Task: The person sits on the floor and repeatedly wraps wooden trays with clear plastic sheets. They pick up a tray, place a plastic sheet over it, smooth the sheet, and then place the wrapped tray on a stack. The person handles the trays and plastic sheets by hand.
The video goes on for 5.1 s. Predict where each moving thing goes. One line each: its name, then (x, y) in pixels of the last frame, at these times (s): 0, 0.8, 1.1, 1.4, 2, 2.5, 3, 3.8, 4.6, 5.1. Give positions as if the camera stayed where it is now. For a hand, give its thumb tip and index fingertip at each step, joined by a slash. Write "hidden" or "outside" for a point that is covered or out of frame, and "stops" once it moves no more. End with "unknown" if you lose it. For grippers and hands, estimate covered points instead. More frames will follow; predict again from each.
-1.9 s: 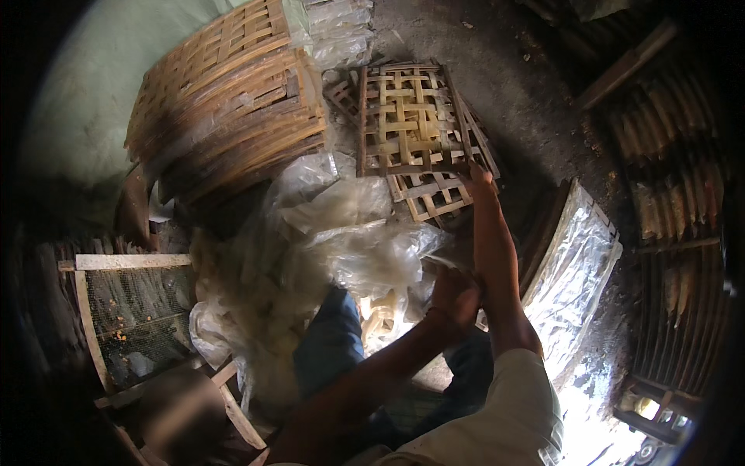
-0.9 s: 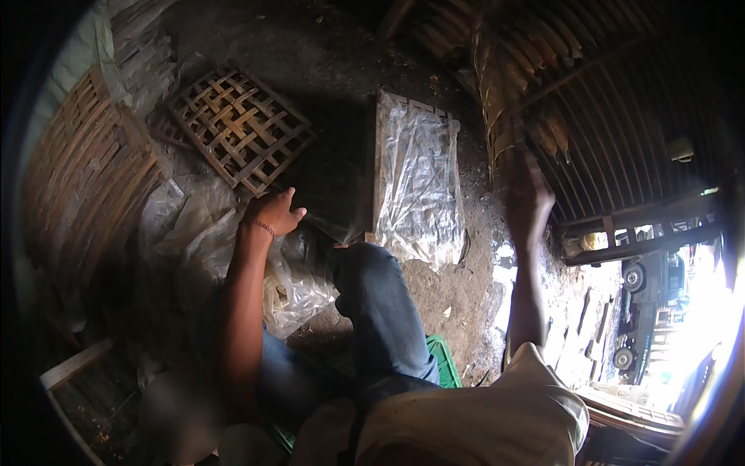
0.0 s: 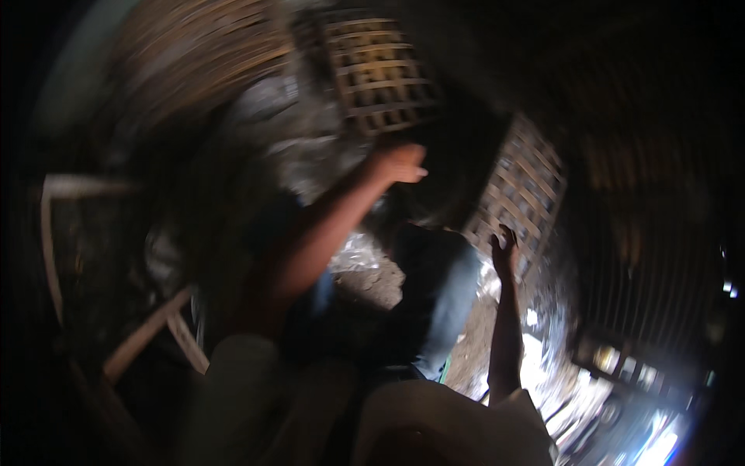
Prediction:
clear plastic sheet: hidden (268, 151) (271, 149) (310, 114) (425, 177) (429, 162) (413, 98) (373, 88) (403, 90) (411, 99)
left hand: (422, 177)/(417, 153) (377, 128)/(374, 122) (375, 128)/(370, 115) (335, 92)/(313, 44) (406, 137)/(422, 109) (382, 113)/(393, 103) (379, 74)/(382, 79) (304, 53)/(308, 45) (343, 48)/(349, 54) (380, 76)/(382, 74)
right hand: (494, 237)/(501, 224) (293, 159)/(292, 141) (290, 143)/(298, 135) (352, 78)/(349, 83) (456, 143)/(443, 137) (484, 119)/(479, 104) (483, 89)/(533, 87) (438, 87)/(441, 85) (478, 90)/(482, 85) (475, 92)/(479, 87)

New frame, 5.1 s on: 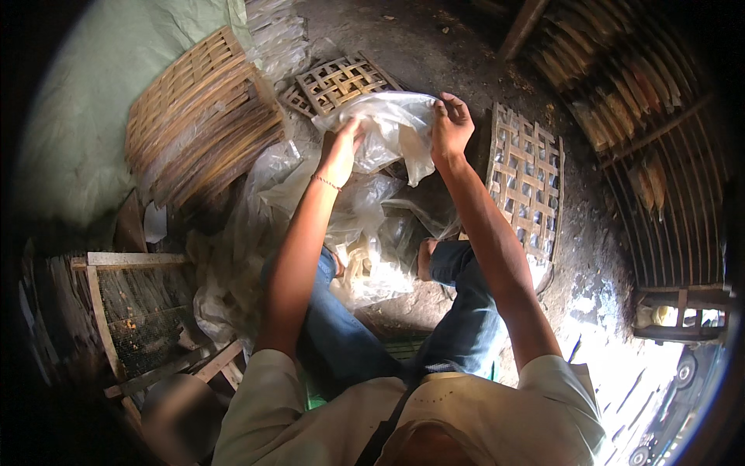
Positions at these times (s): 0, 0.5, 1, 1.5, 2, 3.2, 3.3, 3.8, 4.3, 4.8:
clear plastic sheet: (387, 128) (389, 125) (376, 141) (542, 103) (535, 176) (531, 174) (528, 180) (526, 185) (529, 185) (528, 191)
left hand: (355, 117)/(359, 115) (312, 103)/(311, 115) (297, 110)/(307, 114) (499, 75)/(494, 46) (494, 182)/(502, 167) (480, 194)/(487, 175) (474, 207)/(480, 189) (485, 231)/(489, 222) (514, 215)/(523, 197) (501, 219)/(501, 188)
right hand: (438, 103)/(440, 97) (470, 99)/(467, 93) (443, 112)/(441, 103) (595, 117)/(616, 100) (558, 221)/(572, 195) (550, 216)/(558, 193) (546, 222)/(556, 200) (552, 233)/(559, 214) (525, 213)/(533, 196) (536, 223)/(552, 214)

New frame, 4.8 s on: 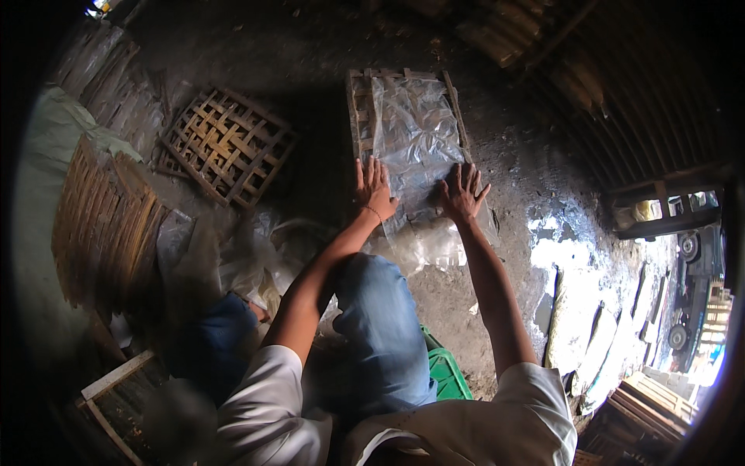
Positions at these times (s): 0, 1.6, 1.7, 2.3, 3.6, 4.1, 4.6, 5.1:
left hand: (396, 198)/(381, 164) (238, 280)/(227, 254) (235, 276)/(223, 251) (228, 257)/(216, 232) (241, 225)/(231, 202) (238, 230)/(227, 207) (234, 234)/(223, 212) (239, 232)/(229, 209)
right hand: (444, 181)/(461, 163) (421, 200)/(431, 171) (416, 204)/(425, 173) (376, 193)/(384, 168) (352, 116)/(371, 106) (370, 96)/(385, 94) (360, 98)/(382, 98) (370, 91)/(374, 89)

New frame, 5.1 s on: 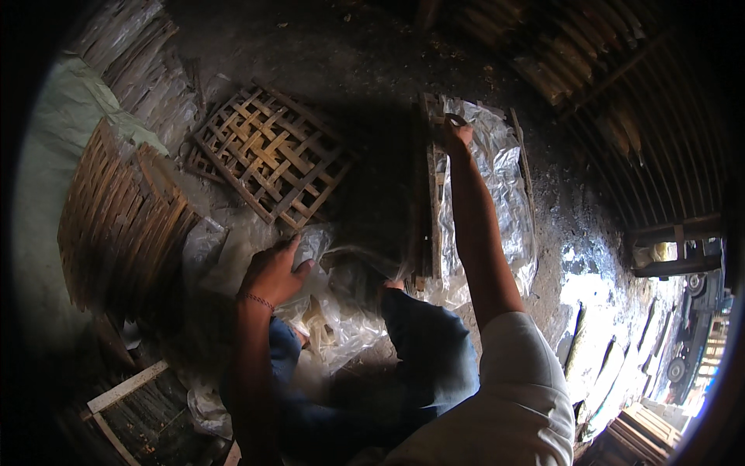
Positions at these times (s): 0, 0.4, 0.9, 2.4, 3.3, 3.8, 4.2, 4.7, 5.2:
woven bamboo tray: (272, 155) (272, 155) (272, 155) (269, 135) (575, 146) (482, 194) (477, 184) stops
clear plastic sheet: (489, 192) (485, 195) (490, 205) (496, 361) stops
left hand: (310, 264)/(295, 234) (310, 264)/(296, 234) (310, 263)/(295, 234) (293, 273)/(277, 247) (284, 276)/(268, 247) (279, 271)/(263, 242) (277, 268)/(260, 239) stops
right hand: (443, 119)/(446, 117) (429, 134)/(444, 115) (419, 162)/(435, 135) (324, 119)/(330, 121) (573, 233)/(572, 229) (508, 278)/(535, 272) (525, 264)/(531, 264) (534, 262)/(535, 261) (517, 256)/(531, 243)

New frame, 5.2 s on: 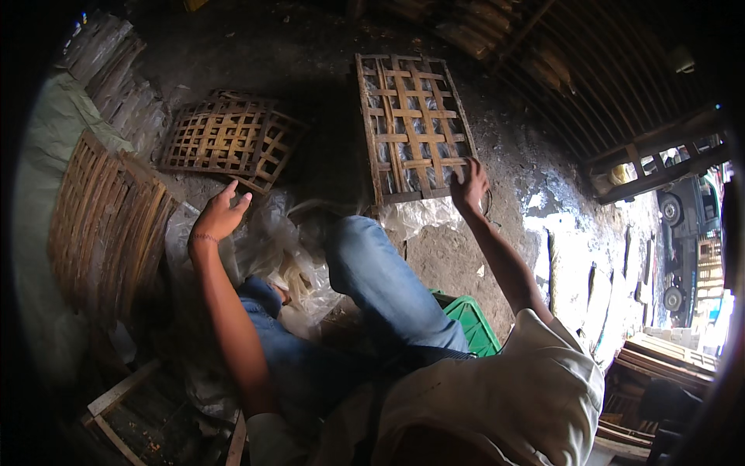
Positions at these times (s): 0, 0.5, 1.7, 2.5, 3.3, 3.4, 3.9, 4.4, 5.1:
clear plastic sheet: hidden hidden (209, 286) (153, 297) (182, 218) (199, 206) (213, 165) (223, 158) (214, 163)
left hand: (248, 196)/(234, 182) (261, 192)/(248, 182) (212, 322)/(205, 318) (114, 267)/(109, 241) (214, 231)/(163, 262) (213, 210)/(190, 237) (209, 167)/(209, 167) (156, 203)/(160, 203) (170, 201)/(139, 189)
right hand: (455, 171)/(464, 157) (257, 196)/(235, 182) (281, 211)/(257, 190) (183, 269)/(166, 198) (193, 170)/(192, 172) (204, 166)/(203, 169) (233, 135)/(234, 144) (270, 83)/(270, 94) (262, 87)/(264, 99)

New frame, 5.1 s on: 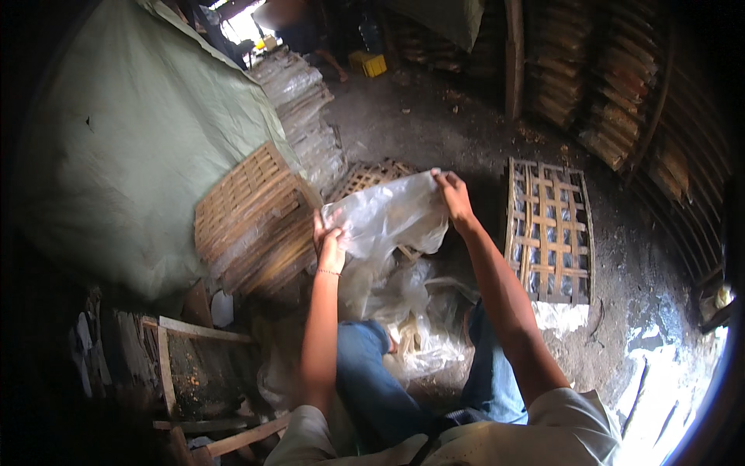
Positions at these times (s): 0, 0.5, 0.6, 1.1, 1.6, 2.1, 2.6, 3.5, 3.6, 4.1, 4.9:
clear plastic sheet: (387, 217) (402, 218) (412, 224) (385, 245) (397, 252) (462, 216) (556, 203) (550, 244) (548, 246) (546, 244) (538, 243)
left hand: (342, 229)/(317, 208) (363, 232)/(348, 224) (371, 234)/(357, 221) (340, 231)/(326, 219) (333, 225)/(326, 218) (401, 208)/(385, 188) (512, 222)/(505, 194) (535, 217)/(528, 204) (536, 216)/(531, 204) (526, 201)/(514, 185) (510, 186)/(506, 184)
right hand: (436, 172)/(435, 181) (433, 187)/(429, 188) (435, 186)/(432, 188) (421, 217)/(418, 218) (444, 188)/(441, 184) (506, 181)/(506, 165) (598, 239)/(599, 224) (587, 263)/(586, 256) (587, 266)/(585, 260) (592, 268)/(588, 258) (586, 265)/(583, 258)

